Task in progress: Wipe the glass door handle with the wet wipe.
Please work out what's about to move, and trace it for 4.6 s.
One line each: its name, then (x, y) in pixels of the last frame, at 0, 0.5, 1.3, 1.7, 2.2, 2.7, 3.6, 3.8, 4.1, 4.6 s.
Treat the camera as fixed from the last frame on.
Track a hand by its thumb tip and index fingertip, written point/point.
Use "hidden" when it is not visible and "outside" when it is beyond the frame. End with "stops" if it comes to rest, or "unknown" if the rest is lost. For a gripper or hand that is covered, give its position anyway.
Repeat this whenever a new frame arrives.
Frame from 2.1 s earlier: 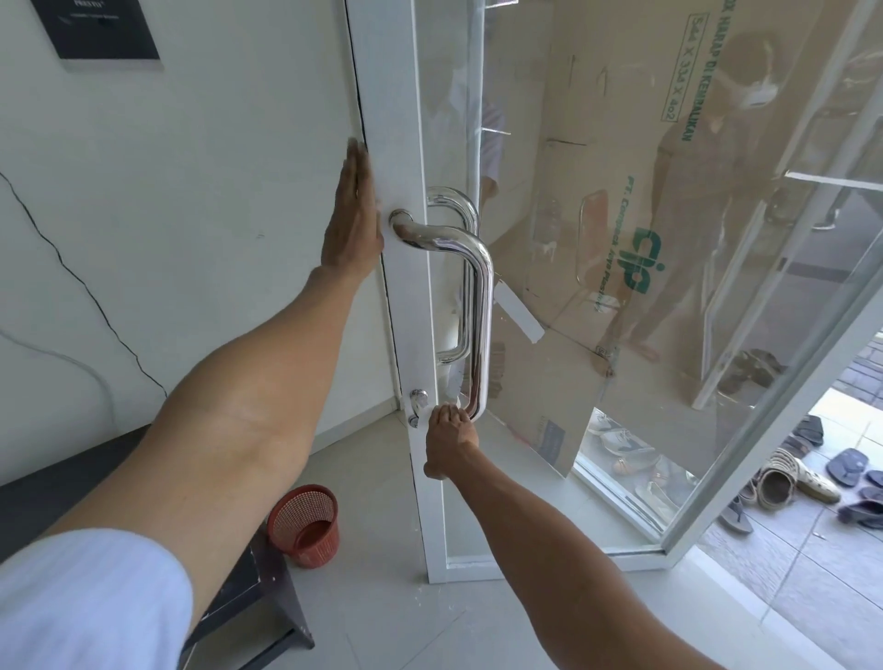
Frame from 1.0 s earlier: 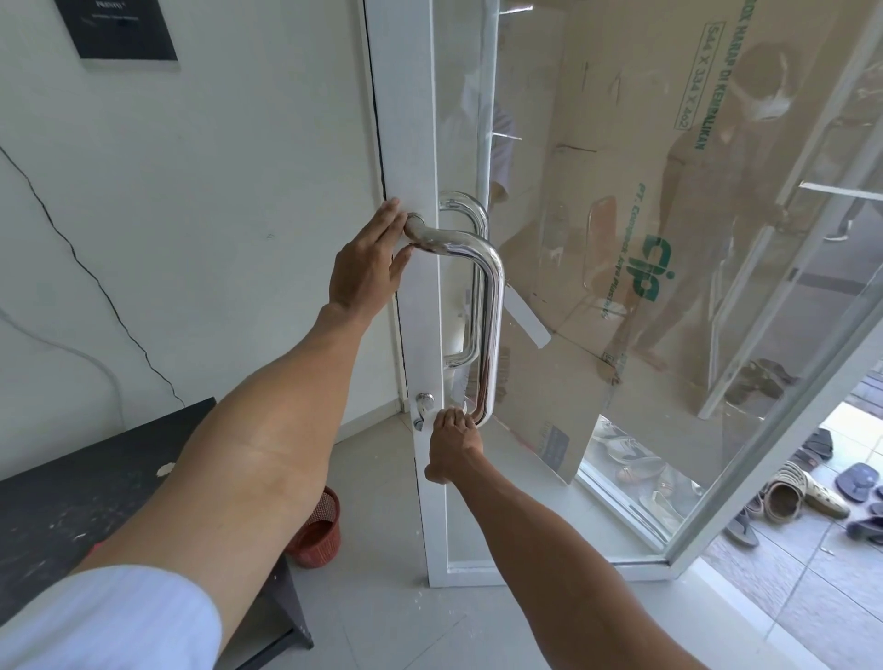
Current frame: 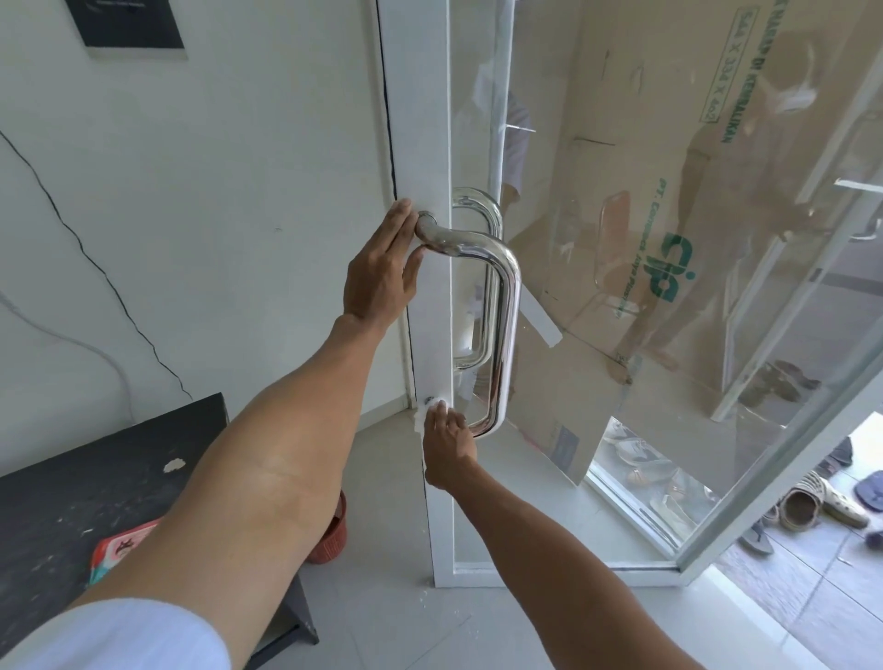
white wet wipe: (429, 410) (441, 406) (436, 410) (429, 409) (439, 418) (465, 477) (462, 427) (461, 417) (483, 431) (517, 335)
right hand: (433, 459)/(438, 398) (441, 455)/(438, 414) (444, 442)/(446, 422) (437, 447)/(437, 397) (455, 470)/(460, 462) (492, 458)/(464, 465) (503, 433)/(457, 430) (499, 429)/(455, 424) (523, 420)/(480, 424) (513, 338)/(501, 330)

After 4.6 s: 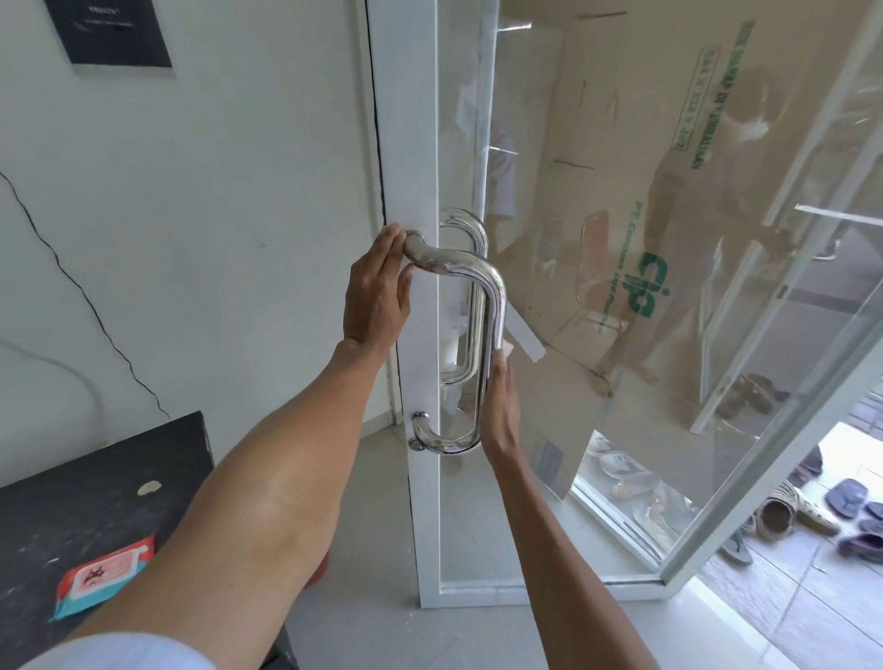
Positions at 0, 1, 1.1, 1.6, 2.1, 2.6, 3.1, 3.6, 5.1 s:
white wet wipe: (504, 351) (495, 352) (491, 384) (497, 428) (509, 264) (404, 261) (421, 258) (429, 264) (408, 254)
left hand: (407, 265)/(400, 235) (413, 273)/(398, 239) (412, 272)/(398, 240) (408, 269)/(397, 238) (408, 267)/(399, 237) (402, 275)/(401, 242) (391, 276)/(401, 245) (378, 294)/(389, 232) (388, 303)/(396, 238)
right hand: (500, 354)/(487, 346) (449, 398)/(483, 353) (445, 425)/(477, 383) (482, 450)/(493, 431) (459, 298)/(501, 260) (429, 251)/(426, 214) (422, 261)/(425, 246) (441, 267)/(428, 244) (430, 267)/(412, 245)

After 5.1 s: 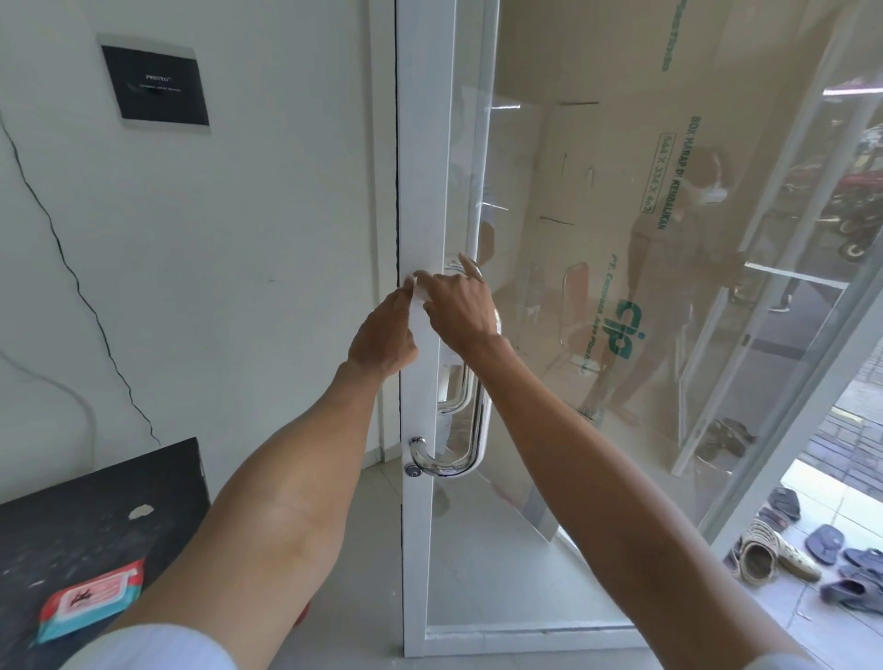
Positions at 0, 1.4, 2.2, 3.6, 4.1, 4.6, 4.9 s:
white wet wipe: (419, 289) (492, 325) (492, 338) (486, 378) (490, 318) (483, 391) (479, 421)
left hand: (400, 329)/(410, 275) (434, 312)/(432, 288) (439, 311)/(433, 287) (441, 310)/(432, 283) stops
right hand: (437, 300)/(423, 281) (472, 330)/(502, 327) (472, 341)/(504, 342) (471, 377)/(495, 381) (475, 323)/(502, 320) (468, 390)/(493, 396) (462, 421)/(489, 422)

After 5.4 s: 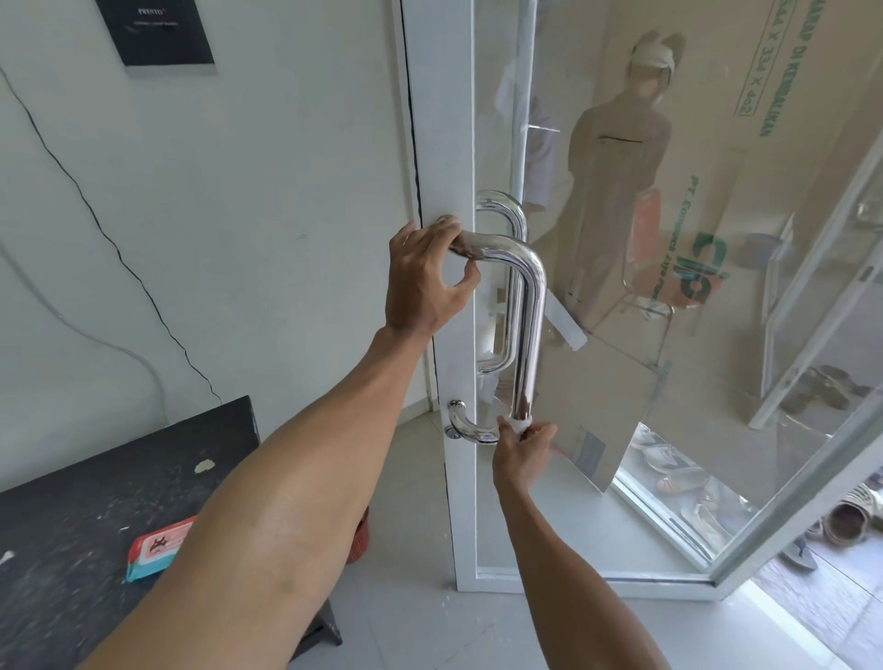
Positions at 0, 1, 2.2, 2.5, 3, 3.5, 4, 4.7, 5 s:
white wet wipe: (517, 426) (452, 420) (462, 429) (499, 416) (534, 382) (533, 421) (547, 308) (446, 231) (444, 218)
left hand: (469, 261)/(455, 228) (473, 262)/(457, 228) (471, 261)/(456, 231) (472, 262)/(457, 232) (474, 266)/(457, 233) (462, 269)/(456, 231) (432, 274)/(454, 225) (422, 264)/(420, 220) (404, 276)/(400, 232)
right hand: (500, 420)/(524, 433) (458, 422)/(461, 416) (498, 484)/(470, 442) (524, 460)/(493, 421) (512, 453)/(535, 388) (478, 437)/(516, 419) (462, 357)/(543, 319) (432, 258)/(456, 236) (419, 248)/(452, 230)

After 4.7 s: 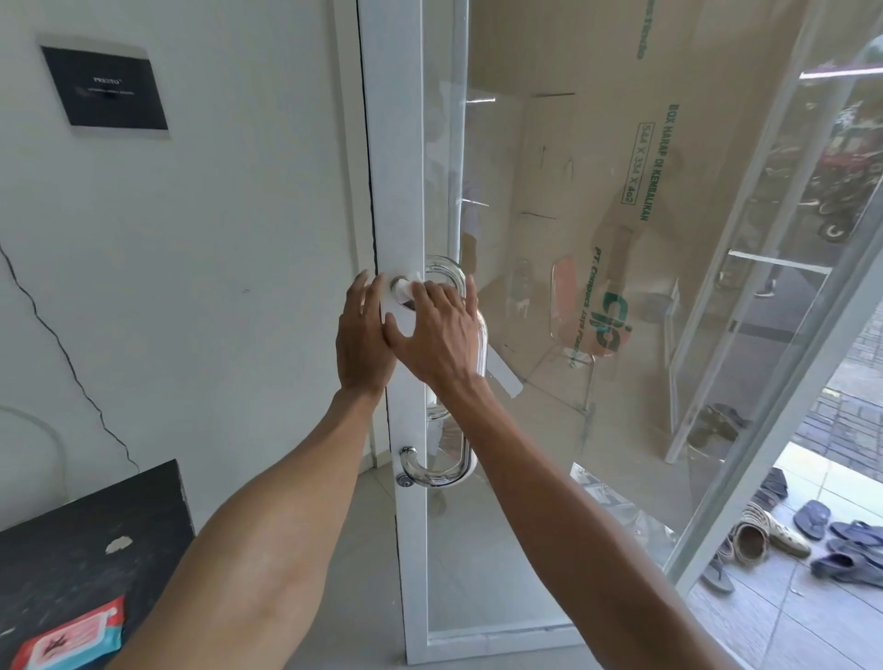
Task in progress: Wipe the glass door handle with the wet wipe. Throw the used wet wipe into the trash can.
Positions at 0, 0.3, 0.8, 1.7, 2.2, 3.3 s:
white wet wipe: (403, 290) (400, 279) (392, 272) (238, 400) (251, 475) hidden
left hand: (380, 318)/(379, 281) (364, 328)/(361, 290) (312, 356)/(319, 305) (230, 418)/(234, 387) (253, 484)/(254, 466) (279, 607)/(274, 594)
right hand: (391, 313)/(411, 294) (379, 304)/(406, 289) (391, 319)/(393, 293) (251, 401)/(248, 385) (257, 478)/(258, 478) (282, 603)/(283, 595)

